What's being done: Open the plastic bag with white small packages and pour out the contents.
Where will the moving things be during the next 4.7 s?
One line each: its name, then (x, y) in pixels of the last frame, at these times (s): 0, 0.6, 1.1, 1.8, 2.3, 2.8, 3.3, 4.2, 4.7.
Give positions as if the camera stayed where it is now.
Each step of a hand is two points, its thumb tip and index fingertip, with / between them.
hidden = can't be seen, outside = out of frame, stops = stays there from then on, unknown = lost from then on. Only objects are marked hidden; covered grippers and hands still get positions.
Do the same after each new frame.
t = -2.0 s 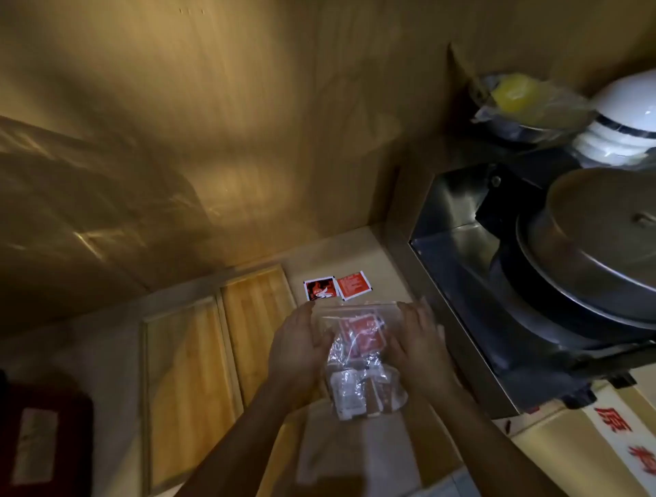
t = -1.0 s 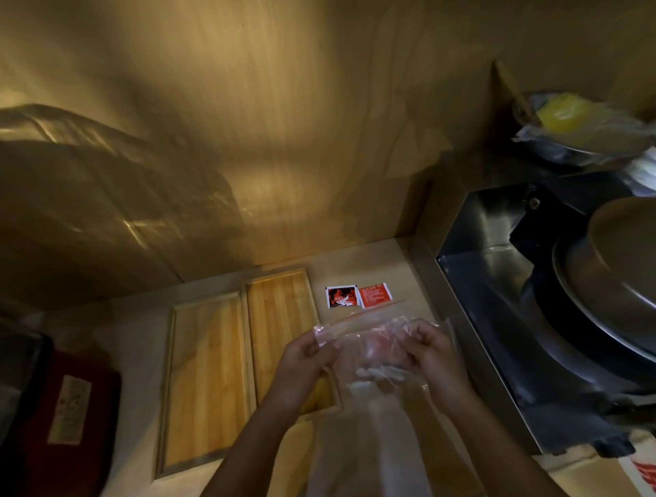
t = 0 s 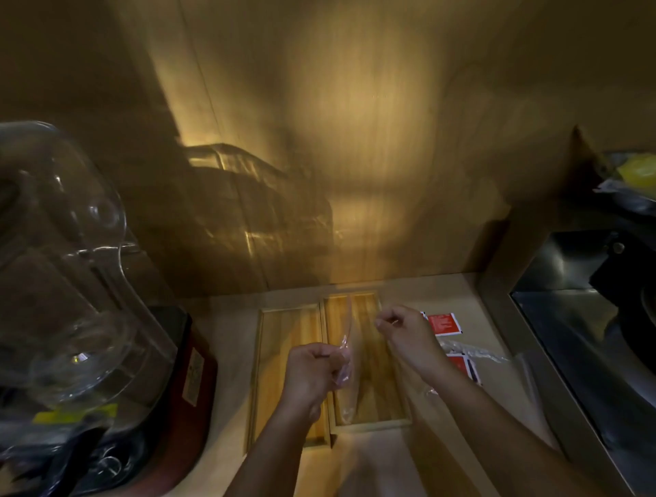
clear zip bag for white packets: (348, 364) (352, 370) (350, 372) (344, 373) (340, 377) (340, 384) (341, 382) (335, 381) (340, 389)
left hand: (349, 350)/(352, 357) (363, 371)/(349, 355) (362, 381)/(350, 362) (354, 354)/(344, 370) (338, 356)/(340, 377) (341, 371)/(343, 399) (337, 388)/(337, 408) (316, 366)/(311, 384) (338, 370)/(338, 372)
right hand: (374, 321)/(373, 326) (346, 359)/(353, 371) (350, 364)/(343, 376) (346, 368)/(344, 377) (346, 381)/(345, 386) (341, 379)/(350, 393) (354, 380)/(373, 392) (354, 364)/(371, 378) (338, 365)/(341, 364)

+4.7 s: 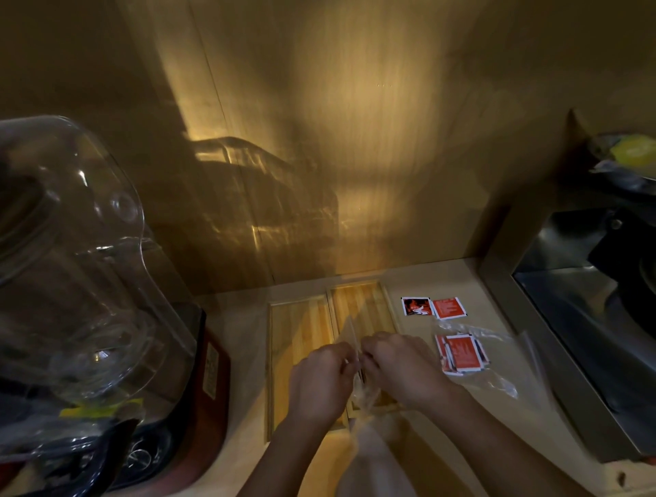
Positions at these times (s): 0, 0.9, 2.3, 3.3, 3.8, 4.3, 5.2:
clear zip bag for white packets: (361, 371) (361, 355) (393, 301) (374, 371) stops
bunch of small white packets: (357, 364) (362, 355) (381, 331) (381, 399) (381, 391) (376, 384) (368, 351)
left hand: (359, 353)/(358, 356) (329, 329)/(311, 325) (353, 252)/(365, 252) (342, 378)/(345, 389) (365, 430)/(371, 429) (361, 421)/(364, 416) (354, 397)/(355, 404)
right hand: (358, 348)/(360, 348) (380, 326)/(395, 344) (394, 367)/(384, 339) (399, 403)/(409, 411) (404, 398)/(402, 408) (411, 408)/(408, 410) (405, 392)/(407, 396)

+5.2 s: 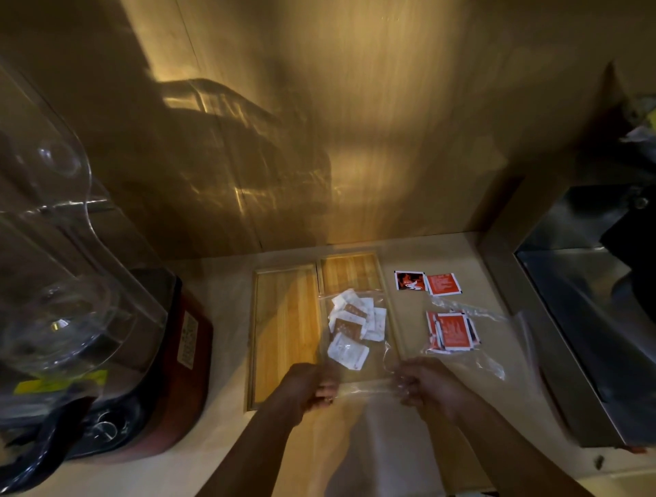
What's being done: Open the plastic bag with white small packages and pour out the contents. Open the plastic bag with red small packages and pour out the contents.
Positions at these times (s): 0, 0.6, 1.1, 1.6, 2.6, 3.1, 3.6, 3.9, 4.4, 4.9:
clear zip bag for white packets: (358, 343) (355, 349) (355, 326) (357, 342) (366, 360) (383, 372) (430, 358) (448, 385) (451, 407) (444, 394)
bunch of small white packets: (355, 326) (353, 325) (354, 311) (356, 311) (348, 304) stops
left hand: (336, 372)/(337, 379) (328, 377)/(333, 380) (332, 334)/(336, 333) (338, 359)/(341, 361) (338, 381)/(343, 381) (347, 380)/(350, 384) (387, 389)/(394, 390) (399, 408)/(409, 409) (400, 387)/(403, 401) (444, 320)/(425, 319)
right hand: (389, 370)/(391, 374) (388, 370)/(399, 377) (380, 333)/(377, 335) (378, 343)/(380, 353) (398, 364)/(400, 369) (418, 367)/(425, 368) (466, 367)/(472, 379) (476, 396)/(478, 403) (492, 384)/(490, 390) (513, 361)/(526, 352)

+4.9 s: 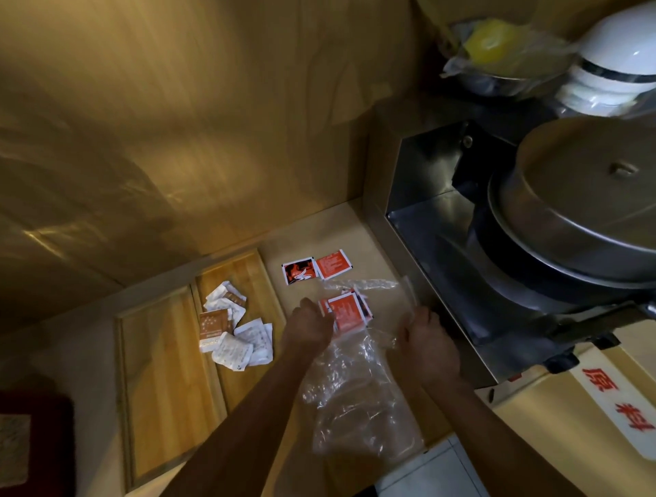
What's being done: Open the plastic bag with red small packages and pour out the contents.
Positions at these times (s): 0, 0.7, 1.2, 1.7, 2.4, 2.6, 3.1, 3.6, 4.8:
clear zip bag for red packets: (367, 312) (354, 288) (310, 283) (216, 353) (138, 411) (124, 427) (91, 438) (63, 431) (77, 445)
bunch of small red packets: (345, 312) (351, 290) (306, 287) (220, 365) (130, 426) (119, 442) (110, 443) (98, 458) (100, 461)
left hand: (333, 308)/(317, 310) (319, 298)/(329, 295) (284, 304)/(285, 306) (153, 341)/(156, 335) (75, 390)/(88, 386) (80, 405)/(100, 394) (62, 433)/(69, 447) (47, 404)/(51, 434) (70, 415)/(81, 423)
right hand: (402, 329)/(415, 313) (378, 287)/(377, 296) (336, 257)/(335, 269) (223, 331)/(220, 341) (138, 382)/(141, 389) (116, 396)/(127, 395) (53, 395)/(79, 369) (37, 460)/(58, 446) (73, 442)/(85, 444)

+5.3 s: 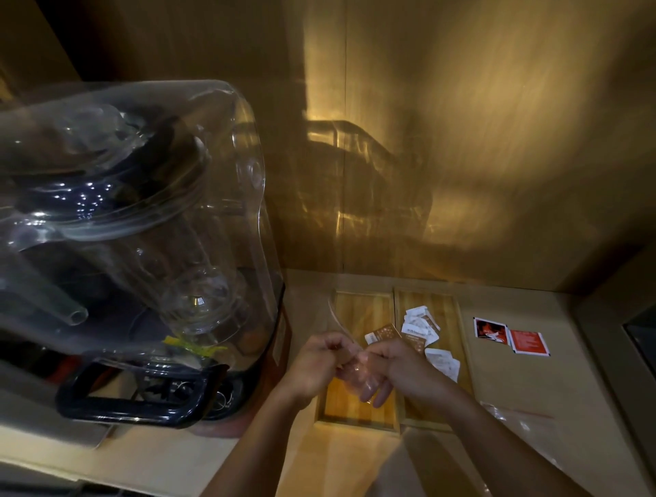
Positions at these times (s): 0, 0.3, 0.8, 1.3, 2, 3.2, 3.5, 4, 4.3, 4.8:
clear zip bag for red packets: (353, 363) (348, 366) (346, 369) (345, 367) (349, 373) (371, 371) (373, 363) (387, 342) (399, 349) (370, 361)
bunch of small red packets: (359, 377) (352, 384) (352, 388) hidden hidden (373, 394) (380, 391) (371, 376) (386, 395) (373, 408)
left hand: (358, 347)/(365, 359) (347, 352)/(352, 365) (346, 360)/(349, 375) (346, 371)/(337, 387) (350, 368)/(348, 373) (371, 358)/(357, 344) (370, 361)/(363, 362) (372, 320)/(379, 330) (367, 300)/(377, 303) (344, 317)/(346, 316)
right hand: (357, 353)/(357, 376) (359, 367)/(359, 382) (357, 362)/(367, 381) (360, 367)/(358, 373) (355, 372)/(356, 377) (388, 337)/(396, 355) (396, 329)/(404, 349) (415, 354)/(412, 322) (404, 397)/(396, 379) (394, 396)/(390, 395)

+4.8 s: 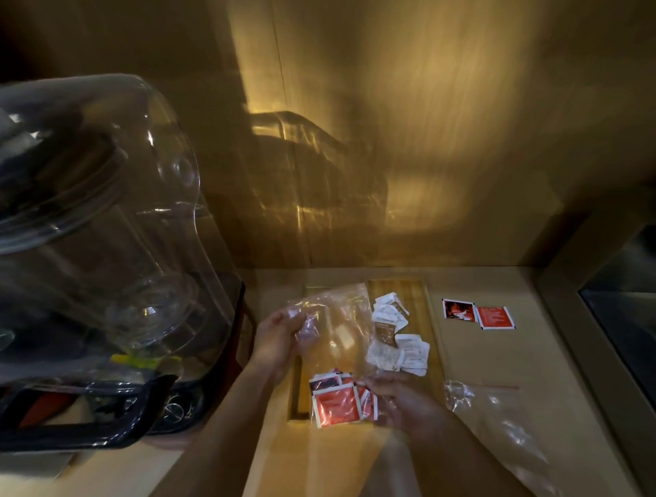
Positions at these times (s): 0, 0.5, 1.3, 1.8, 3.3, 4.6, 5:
clear zip bag for red packets: (336, 354) (334, 359) (331, 349) (331, 347) (328, 361) (480, 399) (497, 422)
bunch of small red packets: (341, 400) (329, 394) (329, 371) (333, 344) (326, 319) (331, 324) (331, 324)
left hand: (306, 312)/(309, 311) (309, 351)/(316, 354) (315, 388)/(318, 390) (306, 369)/(311, 374) (307, 364)/(311, 367) (433, 416)/(442, 425) (478, 457)/(476, 461)
right hand: (362, 385)/(359, 385) (350, 380)/(352, 381) (352, 376)/(349, 375) (355, 370)/(350, 368) (349, 360)/(344, 361) (529, 423)/(540, 436) (552, 466)/(543, 470)

